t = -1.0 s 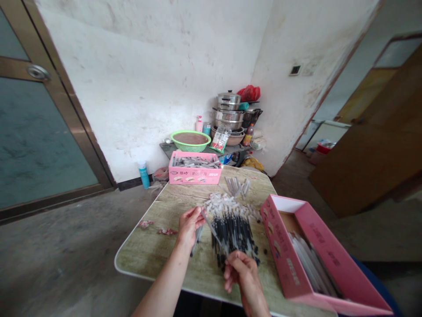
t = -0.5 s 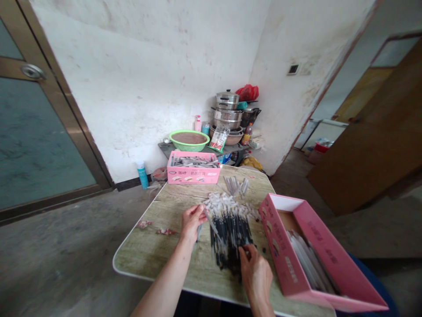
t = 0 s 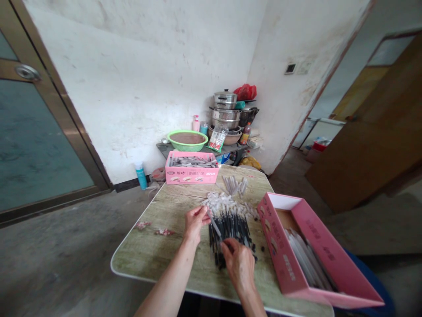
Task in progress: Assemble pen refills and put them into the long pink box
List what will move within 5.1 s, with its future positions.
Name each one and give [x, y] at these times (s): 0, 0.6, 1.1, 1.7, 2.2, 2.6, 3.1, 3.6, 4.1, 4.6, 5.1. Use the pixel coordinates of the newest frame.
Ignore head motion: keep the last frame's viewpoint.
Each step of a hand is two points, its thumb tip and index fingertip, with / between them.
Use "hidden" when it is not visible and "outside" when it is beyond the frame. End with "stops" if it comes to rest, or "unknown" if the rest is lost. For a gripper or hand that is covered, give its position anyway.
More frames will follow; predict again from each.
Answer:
translucent pen barrel: [214, 225] [207, 223] [238, 230] [299, 248] hidden hidden hidden hidden hidden hidden hidden
translucent pen barrel: hidden hidden [193, 242] [194, 236] [194, 233] [217, 247] [219, 239] [222, 235] [228, 238] [239, 237] [222, 237]
left hand: [208, 206]/[208, 208] [198, 205]/[199, 205] [201, 212]/[202, 209] [202, 222]/[202, 219] [202, 215]/[202, 212] [214, 221]/[218, 219] [214, 217]/[220, 221] [220, 214]/[223, 220] [220, 206]/[223, 210] [226, 206]/[225, 204] [217, 217]/[221, 219]
right hand: [226, 244]/[223, 246] [230, 237]/[228, 237] [248, 247]/[247, 255] [303, 252]/[309, 258] [238, 247]/[235, 250] [220, 241]/[208, 246] [220, 248]/[217, 258] [222, 244]/[222, 252] [229, 253]/[228, 263] [240, 244]/[233, 252] [236, 246]/[220, 259]

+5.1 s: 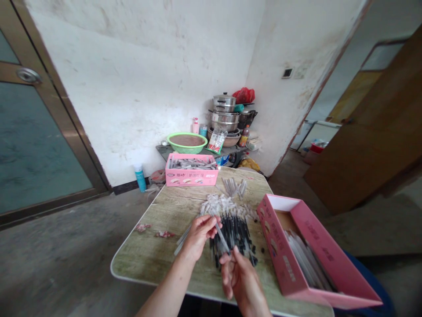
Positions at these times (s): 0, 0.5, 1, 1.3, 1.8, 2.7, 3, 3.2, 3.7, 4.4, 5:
translucent pen barrel: [222, 239] [219, 238] [218, 237] [219, 237] [213, 228] [218, 228] [218, 227] [221, 231] [295, 249] hidden hidden
translucent pen barrel: hidden hidden hidden hidden hidden hidden hidden hidden hidden [195, 227] [218, 237]
black pen refill: hidden hidden hidden hidden [221, 245] [241, 241] hidden hidden hidden hidden hidden
left hand: [217, 218]/[221, 220] [214, 218]/[217, 220] [213, 217]/[216, 219] [213, 216]/[216, 219] [205, 210]/[207, 211] [210, 209]/[211, 209] [212, 211]/[214, 211] [214, 212]/[217, 213] [209, 199]/[209, 199] [200, 219]/[200, 218] [217, 221]/[218, 224]
right hand: [236, 247]/[221, 261] [229, 249]/[220, 260] [229, 248]/[220, 259] [229, 247]/[220, 258] [229, 255]/[230, 268] [248, 251]/[246, 255] [242, 244]/[239, 246] [229, 244]/[228, 249] [298, 260]/[301, 264] [241, 256]/[239, 255] [228, 247]/[222, 248]

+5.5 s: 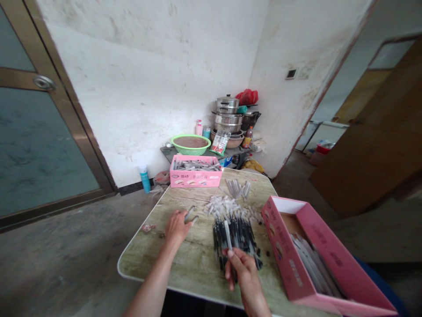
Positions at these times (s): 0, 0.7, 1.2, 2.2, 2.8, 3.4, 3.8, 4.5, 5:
translucent pen barrel: [229, 240] [224, 241] [221, 235] [236, 241] [227, 246] [221, 238] stops
translucent pen barrel: [187, 217] [202, 249] stops
left hand: [191, 223]/[190, 216] [212, 220]/[217, 221] [217, 217]/[220, 222] [217, 199]/[215, 196] [223, 226]/[227, 229] [214, 218]/[216, 219] stops
right hand: [231, 249]/[225, 257] [229, 252]/[221, 258] [222, 249]/[221, 255] [241, 251]/[233, 256] [236, 246]/[222, 255] [232, 252]/[223, 264] [227, 256]/[226, 274] [230, 251]/[226, 261] [230, 250]/[225, 261]

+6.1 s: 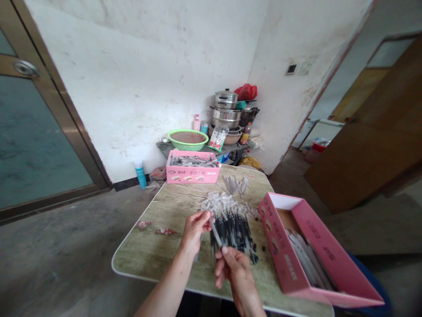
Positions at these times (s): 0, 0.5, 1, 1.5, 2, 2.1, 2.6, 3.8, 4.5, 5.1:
translucent pen barrel: [216, 233] [209, 224] [210, 225] [212, 228] [188, 209] [200, 217] [207, 225] [299, 245] hidden hidden
translucent pen barrel: hidden hidden hidden hidden [193, 232] [193, 232] [193, 232] [193, 237] [226, 225] [225, 243]
black pen refill: hidden [220, 243] [230, 236] hidden hidden hidden hidden hidden hidden hidden
left hand: [211, 212]/[213, 214] [203, 206]/[204, 208] [201, 206]/[202, 207] [205, 209]/[206, 210] [182, 200]/[182, 201] [193, 205]/[194, 205] [202, 209]/[205, 209] [201, 224]/[202, 218] [214, 223]/[220, 226] [218, 221]/[222, 224]
right hand: [225, 246]/[220, 257] [228, 249]/[229, 263] [233, 245]/[233, 249] [221, 242]/[220, 250] [237, 246]/[236, 250] [233, 233]/[233, 235] [222, 211]/[222, 214] [273, 238]/[271, 239] [229, 240]/[224, 243] [227, 247]/[217, 256]

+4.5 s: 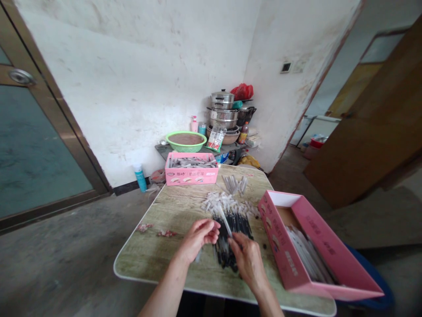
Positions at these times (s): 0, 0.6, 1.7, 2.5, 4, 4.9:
translucent pen barrel: [226, 225] [225, 242] [217, 237] [216, 252] [234, 238] [221, 236]
left hand: [215, 223]/[221, 226] [218, 220]/[223, 224] [215, 218]/[219, 222] [200, 206]/[202, 209] [231, 231]/[235, 232] [215, 219]/[218, 219]
right hand: [230, 239]/[225, 242] [228, 246]/[218, 255] [223, 244]/[213, 257] [220, 259]/[219, 270] [236, 242]/[227, 251] [228, 248]/[226, 258]

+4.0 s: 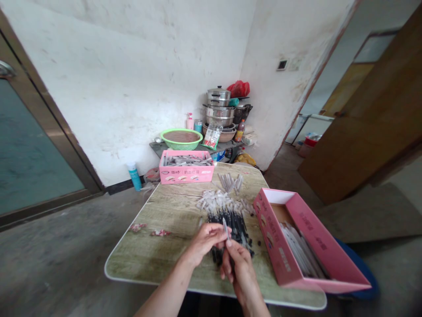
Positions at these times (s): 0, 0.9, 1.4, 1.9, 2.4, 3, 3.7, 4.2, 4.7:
translucent pen barrel: [228, 237] [216, 234] [214, 234] [214, 234] [214, 233] [209, 227] [213, 231] [191, 210] [216, 230]
black pen refill: hidden hidden hidden hidden hidden [220, 244] [232, 234] hidden hidden
left hand: [226, 229]/[229, 230] [209, 217]/[213, 217] [208, 216]/[211, 217] [208, 216]/[211, 217] [208, 215]/[211, 216] [201, 211]/[204, 210] [205, 215]/[208, 215] [185, 205]/[185, 204] [214, 222]/[218, 222]
right hand: [230, 240]/[221, 249] [222, 246]/[220, 256] [221, 245]/[219, 253] [223, 243]/[217, 253] [222, 243]/[218, 252] [228, 245]/[226, 256] [236, 240]/[235, 243] [227, 252]/[231, 269] [224, 242]/[222, 258]

